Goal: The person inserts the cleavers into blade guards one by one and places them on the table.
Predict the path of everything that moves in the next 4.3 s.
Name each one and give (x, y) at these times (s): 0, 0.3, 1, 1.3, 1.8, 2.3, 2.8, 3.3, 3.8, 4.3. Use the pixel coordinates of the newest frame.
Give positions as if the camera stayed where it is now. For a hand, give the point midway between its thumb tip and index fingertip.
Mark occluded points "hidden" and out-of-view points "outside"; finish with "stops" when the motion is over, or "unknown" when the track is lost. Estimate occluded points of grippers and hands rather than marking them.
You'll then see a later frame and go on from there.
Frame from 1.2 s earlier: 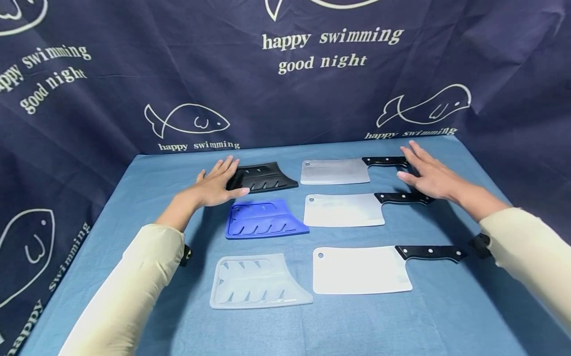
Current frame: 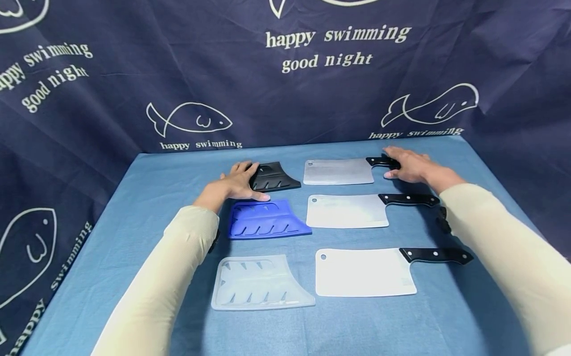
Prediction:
black blade guard: (265, 177) (265, 177) (262, 177) (263, 178) (261, 170) (261, 164) (262, 161) (257, 157) stops
black-handled steel cleaver: (354, 170) (354, 170) (353, 172) (353, 171) (356, 157) (365, 150) stops
left hand: (268, 179) (267, 177) (267, 178) (266, 179) (266, 172) (266, 165) (266, 162) (260, 159) stops
right hand: (390, 161) (387, 162) (388, 165) (390, 163) (397, 149) (413, 140) (414, 142) (418, 139) stops

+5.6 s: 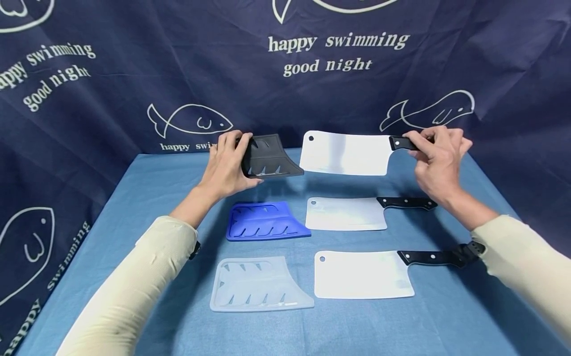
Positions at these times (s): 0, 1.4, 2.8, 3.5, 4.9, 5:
black blade guard: (260, 156) (272, 160) (292, 164) (293, 164) (291, 172) (291, 174)
black-handled steel cleaver: (366, 153) (341, 159) (316, 161) (317, 161) (311, 170) (310, 171)
left hand: (261, 158) (274, 162) (293, 166) (295, 165) (294, 176) (294, 176)
right hand: (416, 137) (386, 138) (356, 147) (359, 148) (343, 159) (342, 161)

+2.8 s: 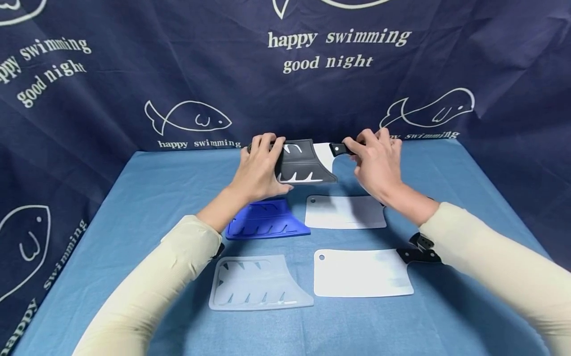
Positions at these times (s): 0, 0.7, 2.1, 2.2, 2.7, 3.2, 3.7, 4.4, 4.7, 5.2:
black blade guard: (292, 162) (295, 162) (292, 170) (292, 171) (293, 175) stops
black-handled steel cleaver: (317, 159) (319, 159) (311, 167) (311, 169) (310, 173) stops
left hand: (293, 164) (294, 164) (294, 174) (294, 174) (293, 178) (293, 178) (293, 178) (289, 181) (282, 191) (271, 208)
right hand: (357, 145) (359, 147) (343, 157) (342, 159) (339, 164) (338, 167) (338, 167) (352, 170) (366, 176) (390, 192)

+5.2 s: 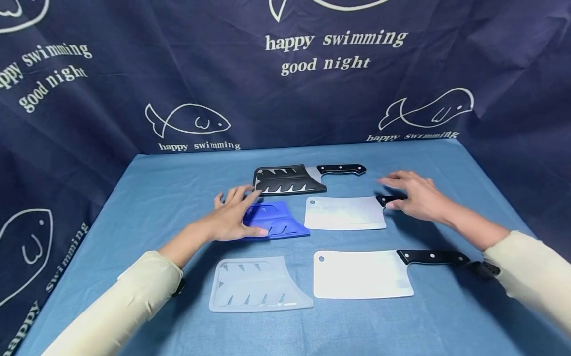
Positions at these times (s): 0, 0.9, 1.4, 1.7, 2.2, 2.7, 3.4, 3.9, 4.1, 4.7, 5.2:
blue blade guard: (264, 220) (264, 220) (263, 221) (264, 221) (263, 221) (261, 212) (259, 188) (260, 182) stops
black-handled steel cleaver: (362, 213) (362, 213) (362, 211) (362, 212) (366, 202) (369, 192) (378, 176) (380, 174) (378, 175) (371, 180) (373, 178)
left hand: (270, 210) (268, 221) (267, 221) (267, 222) (264, 222) (262, 213) (257, 191) (256, 185) stops
right hand: (389, 192) (388, 202) (388, 201) (388, 202) (396, 190) (403, 181) (416, 168) (419, 166) (418, 166) stops

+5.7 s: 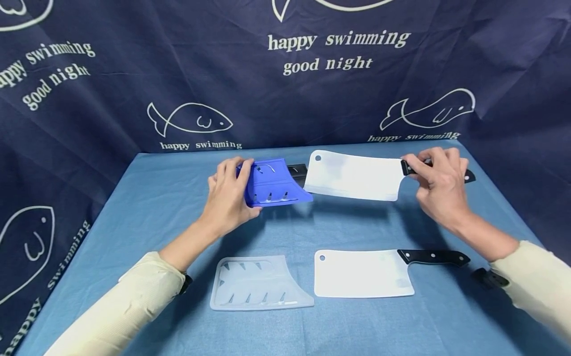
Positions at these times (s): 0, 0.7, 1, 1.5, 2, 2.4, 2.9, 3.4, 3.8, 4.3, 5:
blue blade guard: (265, 184) (263, 182) (271, 185) (274, 191) (272, 196) (294, 204) (300, 201) (300, 201) (299, 203) (298, 206) (299, 209)
black-handled steel cleaver: (375, 177) (376, 177) (366, 182) (347, 188) (343, 192) (328, 198) (323, 196) (324, 196) (323, 199) (321, 202) (322, 205)
left hand: (262, 186) (261, 186) (268, 187) (272, 193) (270, 197) (288, 204) (297, 202) (297, 201) (297, 203) (297, 206) (299, 210)
right hand: (418, 162) (421, 165) (410, 166) (391, 171) (386, 174) (372, 181) (361, 181) (360, 180) (355, 181) (353, 186) (349, 190)

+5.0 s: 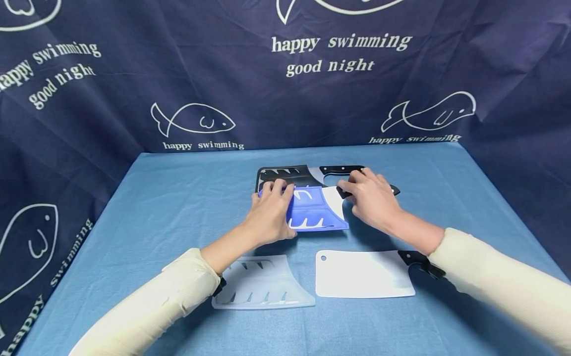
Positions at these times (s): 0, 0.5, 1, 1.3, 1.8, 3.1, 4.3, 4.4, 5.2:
left hand: (301, 210) (301, 213) (299, 217) (298, 219) (298, 218) (294, 218) (277, 250) (279, 260) (278, 282)
right hand: (350, 191) (349, 196) (343, 199) (342, 202) (342, 202) (358, 206) (406, 230) (411, 233) (417, 251)

